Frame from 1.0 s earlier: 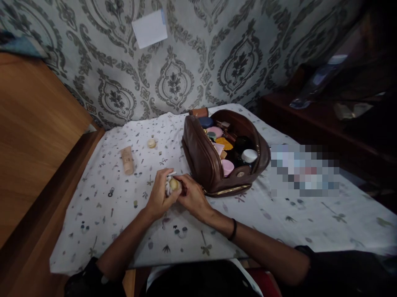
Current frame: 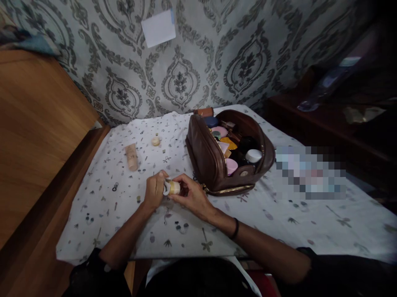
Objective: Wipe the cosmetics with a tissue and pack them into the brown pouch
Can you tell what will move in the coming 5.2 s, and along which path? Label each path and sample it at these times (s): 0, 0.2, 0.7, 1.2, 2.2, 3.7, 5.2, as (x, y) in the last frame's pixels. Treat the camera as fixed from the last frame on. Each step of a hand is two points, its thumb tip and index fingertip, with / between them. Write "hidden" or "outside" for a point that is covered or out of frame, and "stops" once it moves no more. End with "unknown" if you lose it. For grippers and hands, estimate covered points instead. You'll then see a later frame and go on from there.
small cream jar with pale yellow lid: (174, 188) (178, 189) (181, 190) (310, 121) (255, 132) hidden (236, 155)
crumpled white tissue: (166, 188) (174, 194) hidden hidden hidden hidden hidden
left hand: (163, 171)/(169, 182) (174, 176)/(173, 183) (177, 171)/(171, 182) (247, 186)/(270, 167) (246, 175)/(251, 173) (240, 177)/(246, 171) (248, 182)/(248, 176)
right hand: (170, 195)/(173, 186) (176, 194)/(174, 188) (177, 203)/(182, 183) (313, 120)/(305, 110) (260, 128)/(255, 127) (253, 156)/(247, 159) (255, 146)/(234, 146)

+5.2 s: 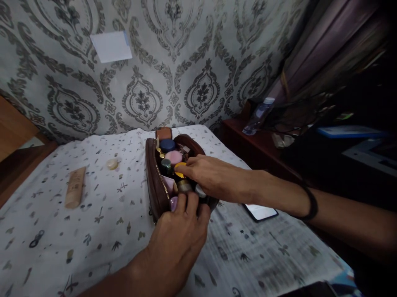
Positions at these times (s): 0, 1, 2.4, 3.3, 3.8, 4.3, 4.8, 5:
small cream jar with pale yellow lid: (112, 164) (112, 164) hidden (109, 221) (111, 223) (118, 210) (120, 208) (120, 208)
crumpled white tissue: hidden hidden hidden (99, 237) (100, 228) (104, 211) (106, 225) (106, 212)
left hand: (194, 220)/(195, 212) (94, 218)/(97, 217) (115, 164)/(115, 162) (98, 210)/(108, 218) (94, 201)/(105, 209) (107, 219)/(113, 192) (110, 220)/(122, 201) (104, 209)/(119, 197)
right hand: (199, 179)/(181, 178) (215, 186)/(189, 187) (107, 229)/(105, 226) (99, 238)/(109, 225) (95, 246)/(105, 227) (103, 226)/(113, 213) (111, 217)/(119, 213) (107, 222)/(119, 209)

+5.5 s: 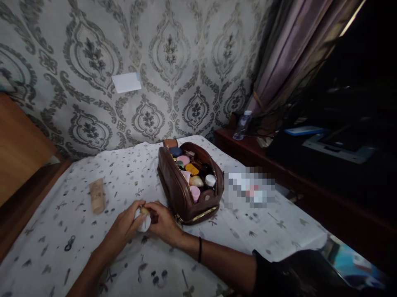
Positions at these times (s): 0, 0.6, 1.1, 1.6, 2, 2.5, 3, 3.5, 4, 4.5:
crumpled white tissue: (143, 221) (131, 218) (132, 216) (130, 219) (133, 219) (128, 210) (133, 213) (135, 214) (135, 215) (133, 211)
left hand: (144, 212)/(146, 205) (137, 200)/(139, 203) (139, 202)/(141, 202) (137, 199)/(139, 204) (140, 202)/(141, 204) (134, 203)/(133, 203) (129, 196)/(141, 199) (140, 203)/(145, 202) (138, 204)/(145, 202) (139, 204)/(141, 196)
right hand: (140, 225)/(139, 210) (137, 230)/(139, 211) (138, 228)/(136, 212) (138, 226)/(141, 211) (139, 227)/(141, 213) (135, 224)/(143, 210) (143, 217)/(145, 210) (141, 221)/(145, 211) (141, 218)/(140, 200) (140, 216)/(142, 198)

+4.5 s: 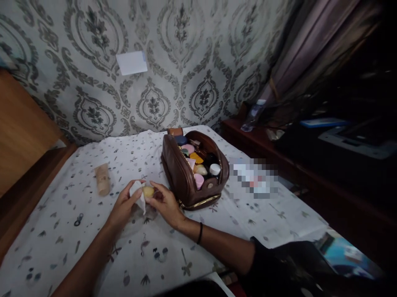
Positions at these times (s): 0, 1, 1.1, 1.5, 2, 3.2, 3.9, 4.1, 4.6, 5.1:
small cream jar with pale yellow lid: (148, 192) (175, 202) (200, 186) (210, 169) hidden (208, 177) stops
crumpled white tissue: (138, 194) (137, 194) (140, 195) (144, 197) (144, 198) hidden (133, 193) (108, 181) (104, 174) (109, 186)
beige cosmetic tube: (102, 179) (102, 179) (102, 179) (102, 179) (102, 179) (102, 179) (102, 179) (102, 177) (102, 172) (114, 187)
left hand: (143, 188)/(145, 181) (143, 185)/(142, 182) (146, 186)/(144, 184) (152, 191)/(149, 188) (153, 194)/(151, 189) unknown
right hand: (144, 199)/(146, 183) (171, 209)/(169, 186) (198, 189)/(195, 168) (207, 169)/(205, 160) unknown

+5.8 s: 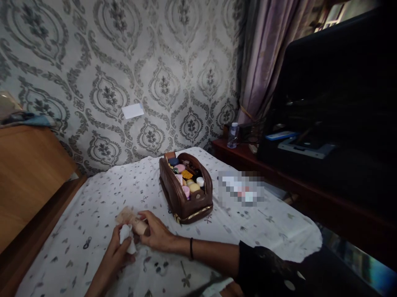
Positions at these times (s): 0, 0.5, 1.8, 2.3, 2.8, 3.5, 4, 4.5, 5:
crumpled white tissue: (127, 238) (116, 221) (127, 220) (121, 219) (135, 217) (123, 224) (115, 232) (121, 233) (127, 233)
beige cosmetic tube: (132, 221) (136, 220) (141, 219) (138, 219) (144, 221) (141, 223) (138, 228) (130, 230) (141, 228)
left hand: (131, 232)/(126, 224) (115, 225)/(120, 212) (125, 221)/(130, 212) (121, 219)/(124, 213) (133, 221)/(136, 211) (126, 225)/(128, 219) (125, 233)/(122, 229) (151, 237)/(150, 219) (131, 236)/(132, 226)
right hand: (140, 241)/(135, 216) (150, 227)/(147, 215) (154, 228)/(149, 217) (152, 225)/(149, 217) (152, 230)/(149, 219) (154, 230)/(151, 220) (148, 234)/(147, 220) (150, 234)/(149, 225) (148, 236)/(149, 226)

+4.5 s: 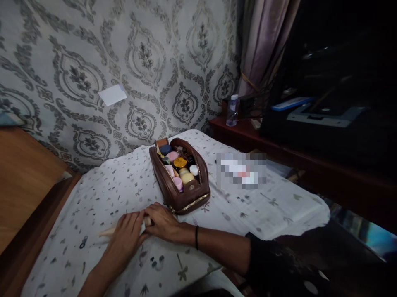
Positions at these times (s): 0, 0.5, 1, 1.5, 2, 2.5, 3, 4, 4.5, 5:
crumpled white tissue: (114, 231) (120, 231) hidden hidden hidden hidden hidden hidden (103, 223) (96, 224)
beige cosmetic tube: (122, 229) (135, 225) (129, 227) (127, 227) (122, 227) (132, 229) (133, 221) (130, 223) (130, 220) (129, 224)
left hand: (146, 232)/(144, 214) (125, 234)/(126, 223) (107, 240)/(109, 228) (84, 245)/(103, 231) (147, 237)/(150, 214) (103, 244)/(115, 225) (98, 239)/(111, 221) (113, 217)/(112, 215) (113, 218)/(112, 218) (103, 222)/(98, 214)
right hand: (145, 228)/(144, 220) (143, 231)/(144, 221) (141, 233)/(145, 223) (140, 237)/(143, 224) (149, 236)/(145, 227) (145, 246)/(144, 232) (144, 237)/(146, 228) (146, 235)/(143, 226) (148, 236)/(144, 226) (148, 233)/(147, 227)

